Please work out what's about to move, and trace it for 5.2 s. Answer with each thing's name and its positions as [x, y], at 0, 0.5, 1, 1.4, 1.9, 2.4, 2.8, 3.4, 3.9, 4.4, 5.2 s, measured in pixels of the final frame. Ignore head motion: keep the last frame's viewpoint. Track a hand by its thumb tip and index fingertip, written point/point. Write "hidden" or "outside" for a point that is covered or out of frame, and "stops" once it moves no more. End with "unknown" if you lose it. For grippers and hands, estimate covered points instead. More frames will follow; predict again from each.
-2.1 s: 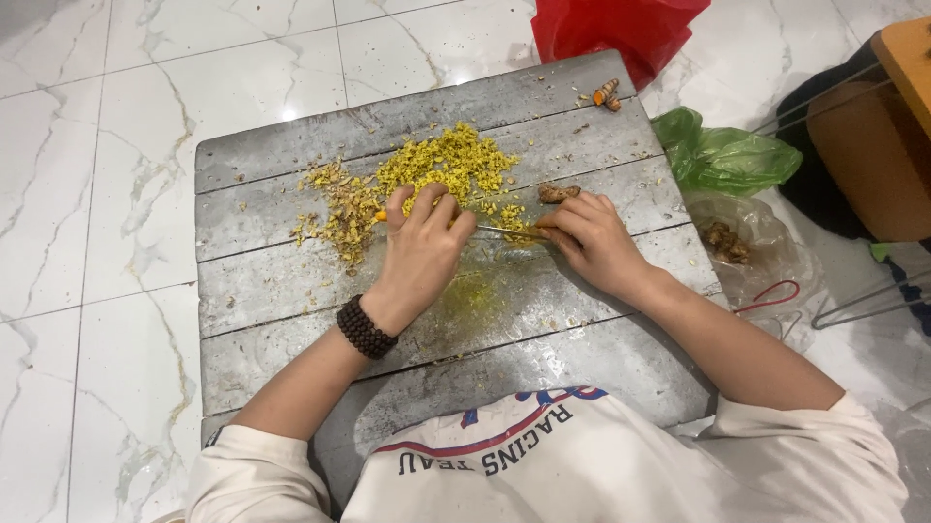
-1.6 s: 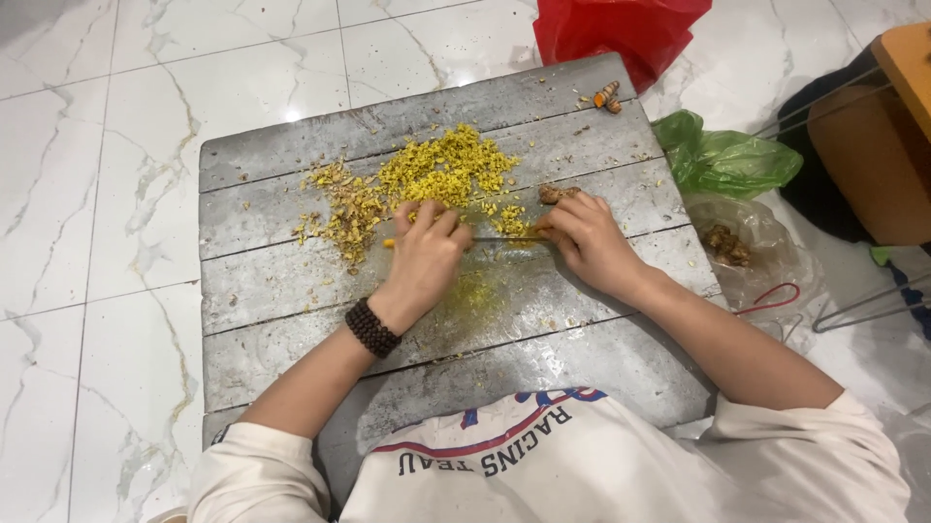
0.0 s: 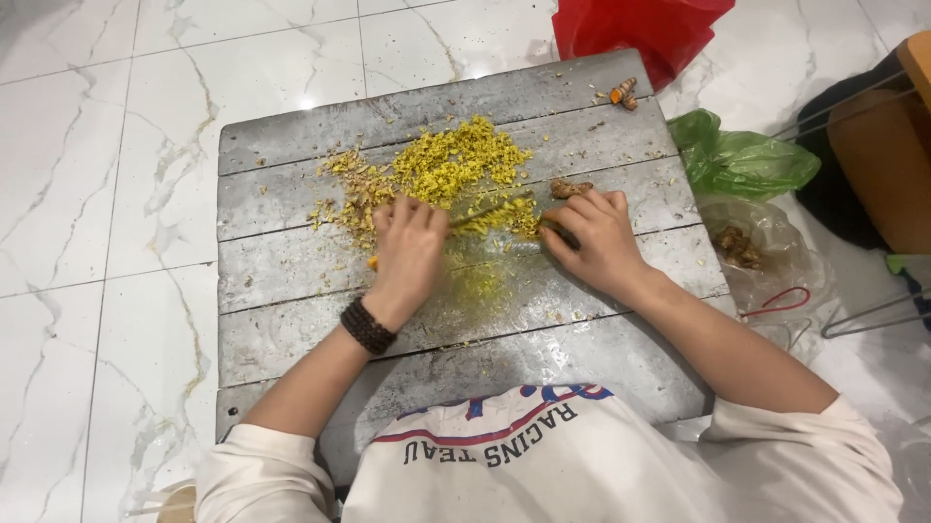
small knife with yellow handle: [452, 225] [467, 208] [474, 205] [427, 215] [407, 235] [402, 243] [408, 259] [384, 247] [504, 282] [442, 288] [450, 264]
left hand: [441, 230]/[444, 228] [457, 206]/[463, 211] [471, 198]/[481, 203] [421, 210]/[428, 216] [409, 227]/[405, 230] [402, 235]/[400, 237] [407, 258]/[406, 259] [387, 242]/[385, 244] [498, 286]/[498, 289] [442, 290]/[447, 291] [435, 266]/[434, 267]
right hand: [542, 228]/[543, 220] [594, 185]/[587, 186] [638, 174]/[641, 170] [635, 182]/[665, 153] [521, 183]/[528, 170] [431, 155]/[421, 146] [575, 54]/[583, 57] [629, 154]/[636, 128] [642, 164]/[633, 150] [584, 198]/[579, 182] [532, 219]/[507, 193]

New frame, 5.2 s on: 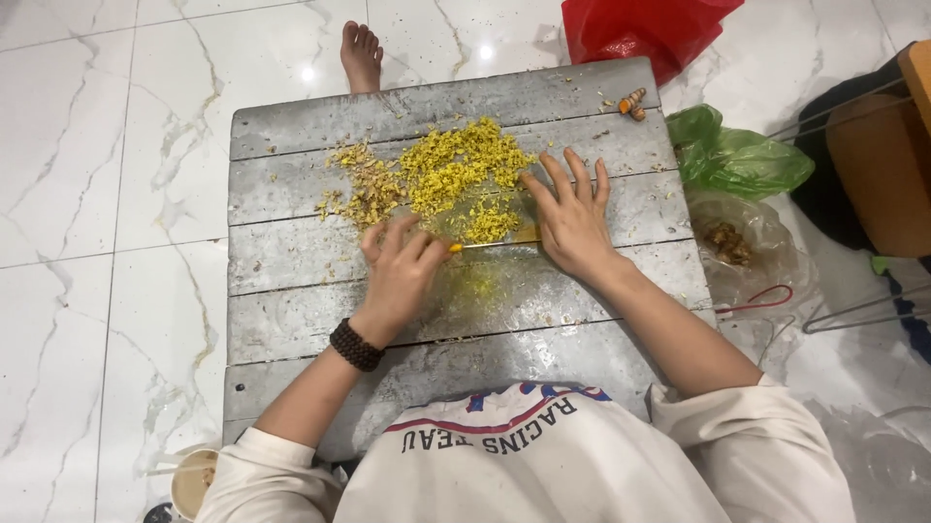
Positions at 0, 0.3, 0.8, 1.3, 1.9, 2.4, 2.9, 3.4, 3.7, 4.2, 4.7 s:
small knife with yellow handle: [464, 247] [466, 240] [470, 233] [471, 226] [469, 233] [471, 232] [473, 227] [473, 224] [475, 218] [475, 228] [473, 232]
left hand: [449, 249]/[448, 249] [452, 242]/[447, 244] [456, 234]/[450, 235] [459, 222]/[452, 226] [458, 236]/[454, 232] [462, 230]/[451, 233] [461, 225]/[454, 225] [462, 221]/[453, 225] [462, 215]/[460, 222] [459, 223]/[463, 232] [453, 229]/[459, 238]
right hand: [547, 205]/[523, 178] [551, 204]/[523, 177] [550, 204]/[525, 178] [553, 206]/[530, 181] [553, 206]/[529, 183] [556, 205]/[528, 183] [554, 208]/[533, 182] [532, 213]/[546, 215] [539, 208]/[537, 201] [541, 208]/[533, 195] [544, 208]/[528, 195]

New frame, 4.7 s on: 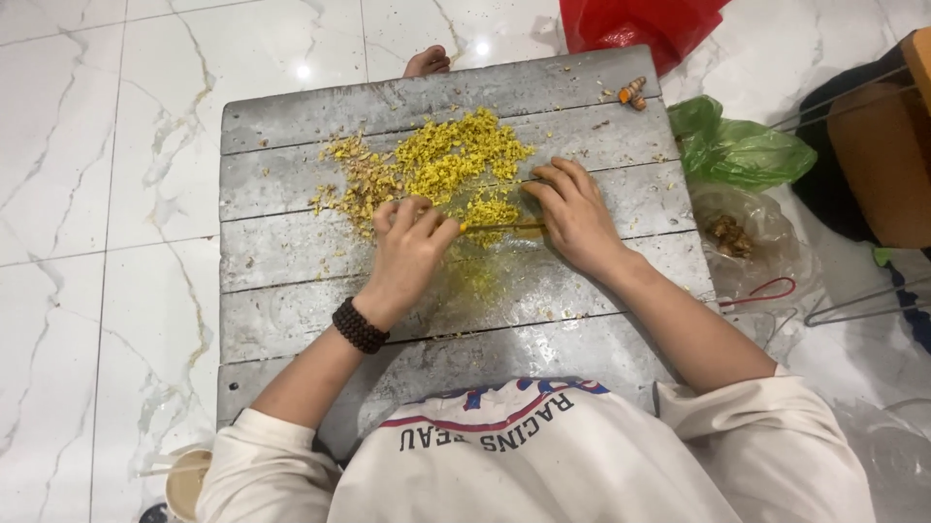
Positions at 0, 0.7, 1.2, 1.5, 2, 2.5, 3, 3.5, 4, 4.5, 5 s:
left hand: [447, 224]/[453, 233] [459, 217]/[453, 216] [460, 203]/[458, 213] [459, 214]/[457, 219] [448, 223]/[453, 228] [449, 227]/[453, 236] [464, 238]/[459, 243] [463, 237]/[463, 247] [455, 220]/[458, 229] [451, 219]/[455, 225] [450, 225]/[448, 218]
right hand: [540, 201]/[522, 188] [554, 202]/[527, 187] [560, 204]/[528, 188] [559, 204]/[527, 190] [562, 205]/[530, 186] [569, 203]/[527, 168] [559, 205]/[526, 172] [559, 206]/[526, 177] [560, 208]/[528, 180] [560, 206]/[528, 179] [559, 208]/[528, 187]

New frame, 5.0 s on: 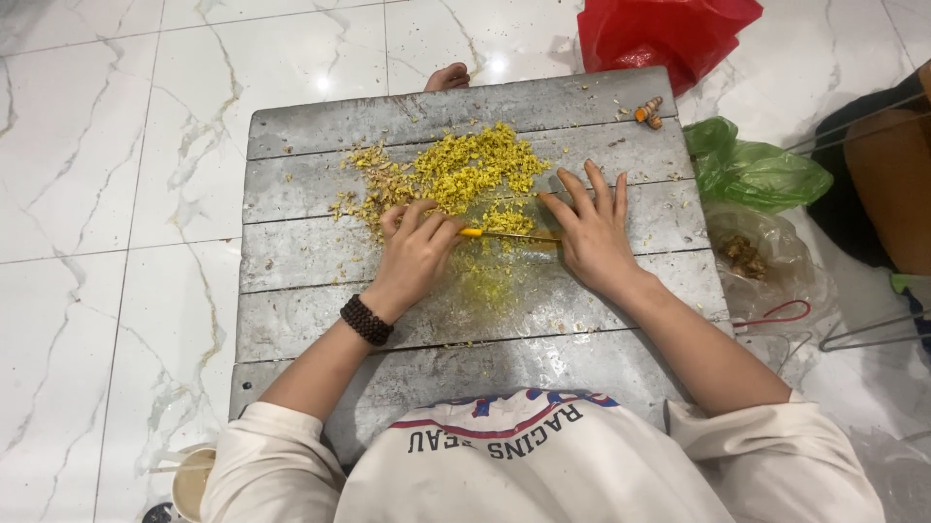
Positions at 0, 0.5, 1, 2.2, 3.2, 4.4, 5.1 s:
left hand: [463, 232]/[461, 226] [463, 238]/[462, 233] [464, 233]/[473, 231] [465, 230]/[470, 235] [469, 227]/[471, 232] [463, 231]/[465, 237] [471, 247]/[468, 251]

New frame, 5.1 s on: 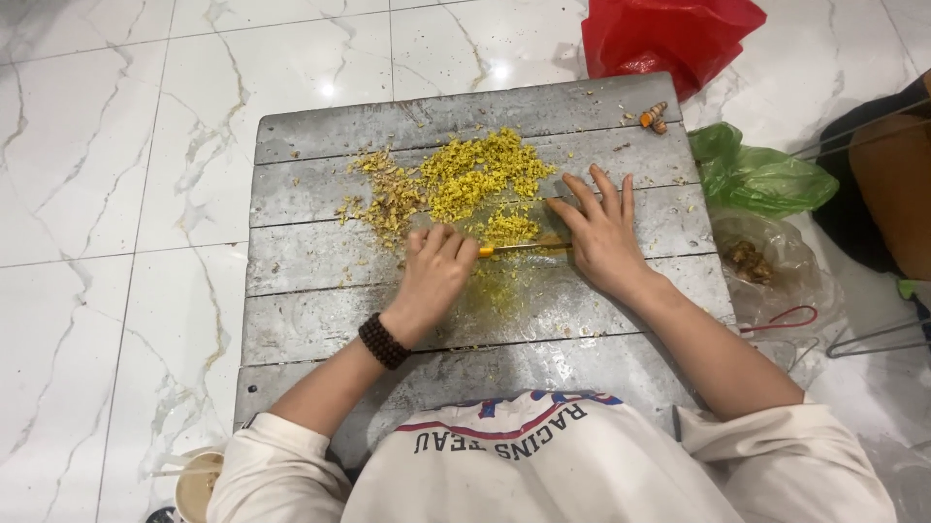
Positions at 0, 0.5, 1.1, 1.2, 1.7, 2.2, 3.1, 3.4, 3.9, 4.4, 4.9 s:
small knife with yellow handle: [492, 250] [502, 268] [491, 231] stops
left hand: [473, 251]/[470, 254] [476, 276]/[482, 280] [468, 222]/[465, 229] [471, 220]/[469, 230] [468, 219]/[467, 224] [469, 216]/[468, 223] [469, 222]/[468, 230] [476, 215]/[471, 225] stops

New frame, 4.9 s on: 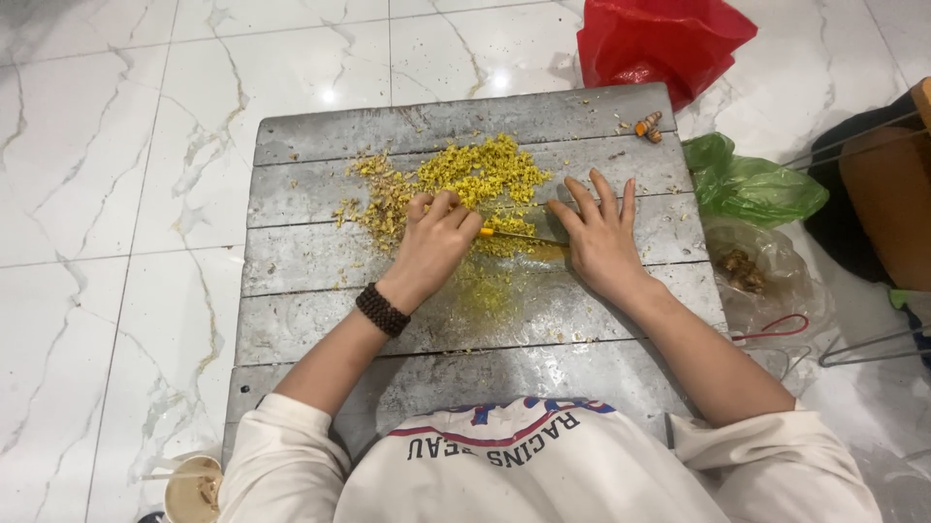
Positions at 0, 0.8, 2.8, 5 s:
left hand: [474, 221]/[471, 227] [485, 225]/[477, 232] [473, 237]/[487, 229] [473, 240]/[485, 231]
right hand: [578, 227]/[550, 205] [580, 229]/[546, 209] [799, 410]/[792, 394] unknown

